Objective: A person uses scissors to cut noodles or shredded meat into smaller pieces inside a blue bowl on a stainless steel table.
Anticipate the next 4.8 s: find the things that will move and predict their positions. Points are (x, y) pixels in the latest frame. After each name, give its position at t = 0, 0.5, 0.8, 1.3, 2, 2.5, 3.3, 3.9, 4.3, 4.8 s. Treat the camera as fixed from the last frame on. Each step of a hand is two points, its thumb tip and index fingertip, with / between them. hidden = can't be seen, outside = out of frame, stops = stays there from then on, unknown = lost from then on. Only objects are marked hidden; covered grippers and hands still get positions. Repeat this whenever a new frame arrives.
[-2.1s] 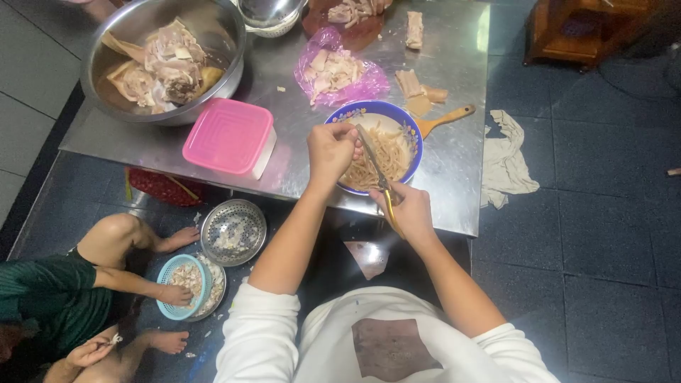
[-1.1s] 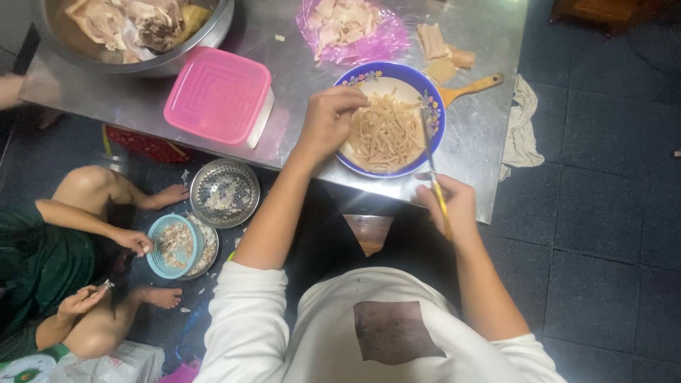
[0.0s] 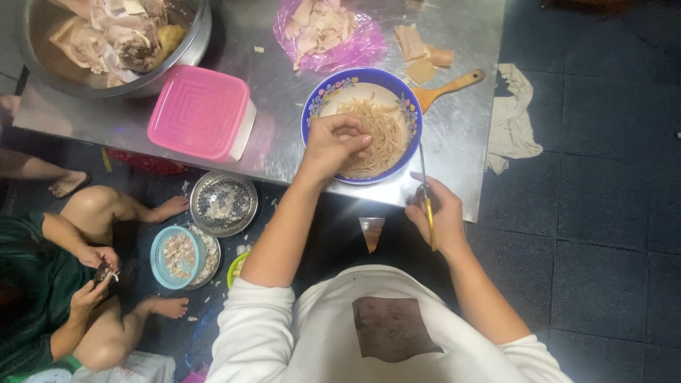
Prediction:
gold-handled scissors: (426, 191) (397, 209) (388, 203) (390, 195) (395, 203) stops
thin strip of pork skin: (362, 146) (356, 130) (348, 125) (351, 128) (362, 130) (367, 137) (364, 130) (367, 130) (373, 132) (367, 134)
left hand: (371, 141)/(367, 131) (365, 134)/(356, 124) (360, 128)/(349, 117) (358, 132)/(351, 118) (371, 146)/(370, 111) (374, 142)/(371, 122) (374, 151)/(378, 109) (379, 148)/(380, 118) (384, 142)/(378, 123) (379, 145)/(374, 122)
right hand: (400, 207)/(413, 179) (380, 231)/(383, 214) (373, 217)/(375, 204) (377, 208)/(378, 213) (390, 216)/(379, 219) (385, 214)/(382, 214) (384, 212)/(394, 225) (395, 215)/(384, 217) (399, 213)/(382, 215) (395, 214)/(380, 212)

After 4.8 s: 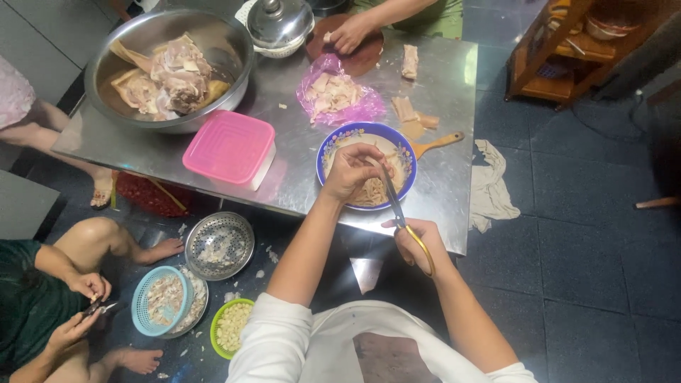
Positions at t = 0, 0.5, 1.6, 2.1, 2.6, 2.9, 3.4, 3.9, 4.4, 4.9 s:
gold-handled scissors: (399, 217) (395, 209) (392, 211) (392, 216) (392, 205) (424, 211) (437, 203) (435, 209) (408, 226) (411, 203)
left hand: (385, 172)/(381, 153) (390, 180)/(391, 147) (386, 175)/(386, 165) (386, 177)/(385, 173) (381, 171)/(381, 160) (372, 166)/(375, 160) (341, 185)/(340, 181) (349, 167)/(351, 152) (370, 170)/(364, 157) (328, 155)/(335, 117)
right hand: (397, 228)/(383, 232) (390, 220)/(384, 228) (380, 222)/(377, 220) (382, 224)/(380, 227) (389, 206)/(385, 232) (418, 222)/(409, 222) (425, 210)/(417, 210) (421, 217)/(418, 210) (398, 238)/(401, 226) (398, 214)/(401, 211)

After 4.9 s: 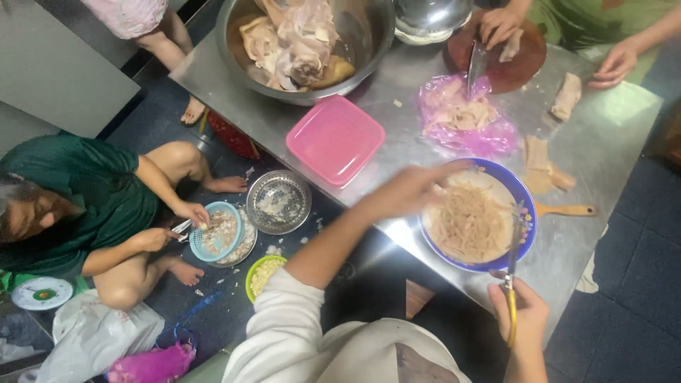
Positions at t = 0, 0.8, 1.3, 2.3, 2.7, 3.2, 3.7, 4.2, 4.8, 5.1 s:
gold-handled scissors: (510, 279) (546, 258) (540, 267) (537, 293) (545, 303) (494, 285) (511, 284) (493, 269) (485, 272) (487, 271)
flat square piece of pork skin: (537, 182) (537, 182) (540, 184) (480, 204) (476, 216) (471, 232) (494, 242) (477, 230) (472, 225) (480, 231)
left hand: (444, 200)/(472, 165) (411, 147)/(416, 141) (527, 183)/(537, 181) (491, 207)/(496, 193) (474, 217)/(474, 210) (484, 232)/(482, 214) (507, 242)/(506, 227) (484, 228)/(485, 216) (477, 223)/(480, 214) (485, 233)/(488, 222)
right hand: (490, 285)/(492, 279) (529, 254)/(530, 252) (517, 261)/(515, 254) (530, 297)/(515, 282) (534, 312)/(527, 285) (481, 296)/(480, 279) (499, 290)/(495, 280) (481, 280)/(484, 268) (467, 280)/(473, 262) (469, 277)/(477, 262)

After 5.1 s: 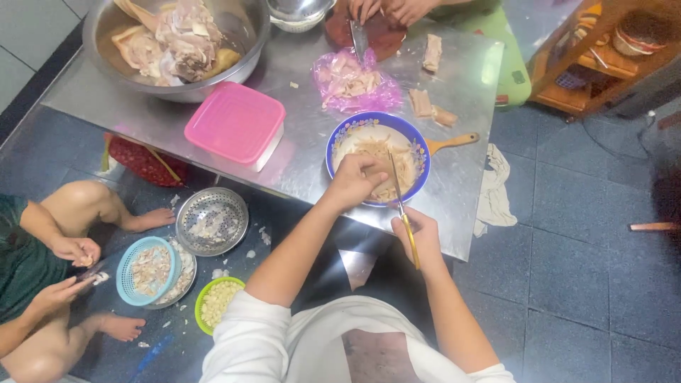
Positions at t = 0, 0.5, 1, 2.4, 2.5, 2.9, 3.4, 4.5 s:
gold-handled scissors: (401, 209) (401, 206) (398, 217) (402, 211) (394, 214) (394, 212) (393, 211) (388, 215)
flat square piece of pork skin: (383, 172) (384, 172) (377, 173) (375, 169) (376, 169) (375, 171) (376, 171) (369, 171)
left hand: (388, 173)/(390, 164) (389, 180)/(389, 169) (384, 174)/(386, 166) (381, 171)/(381, 164) (381, 171)/(383, 165) (380, 175)/(381, 167) (384, 178)/(384, 169) (374, 177)/(375, 170)
right hand: (387, 218)/(393, 205) (388, 218)/(389, 212) (389, 230)/(391, 221) (391, 224)/(392, 218) (385, 230)/(388, 222) (381, 221)/(383, 217) (378, 221)/(384, 215) (375, 222)/(379, 219)

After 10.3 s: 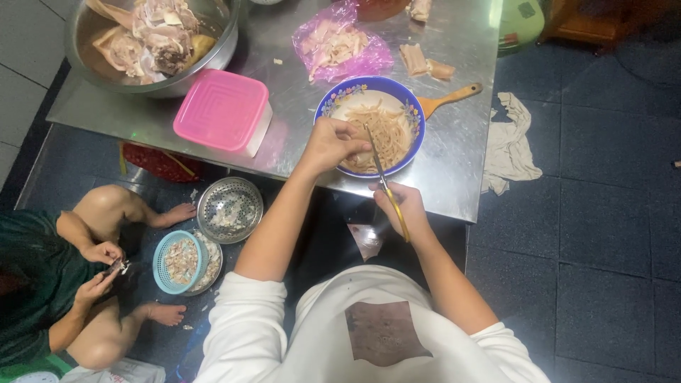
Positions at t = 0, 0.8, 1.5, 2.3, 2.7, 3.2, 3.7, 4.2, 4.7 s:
gold-handled scissors: (382, 180) (389, 184) (383, 180) (380, 181) (385, 179) (387, 181) (383, 179) (385, 196) (384, 192)
flat square piece of pork skin: (365, 143) (359, 144) (364, 144) (363, 144) (365, 144) (364, 142) (364, 155) (362, 157) (357, 148)
left hand: (371, 148)/(363, 137) (367, 146)/(358, 136) (375, 149)/(367, 140) (370, 151)/(362, 138) (368, 137)/(363, 132) (364, 135)/(360, 130) (368, 154)/(365, 149) (363, 153)/(362, 148) (361, 142)/(358, 139)
right hand: (372, 191)/(372, 188) (372, 195)/(373, 192) (371, 188)/(370, 193) (369, 190)/(367, 188) (370, 183)/(372, 195) (376, 189)/(377, 195) (376, 188)/(372, 196) (378, 198)/(380, 220) (374, 206)/(368, 199)

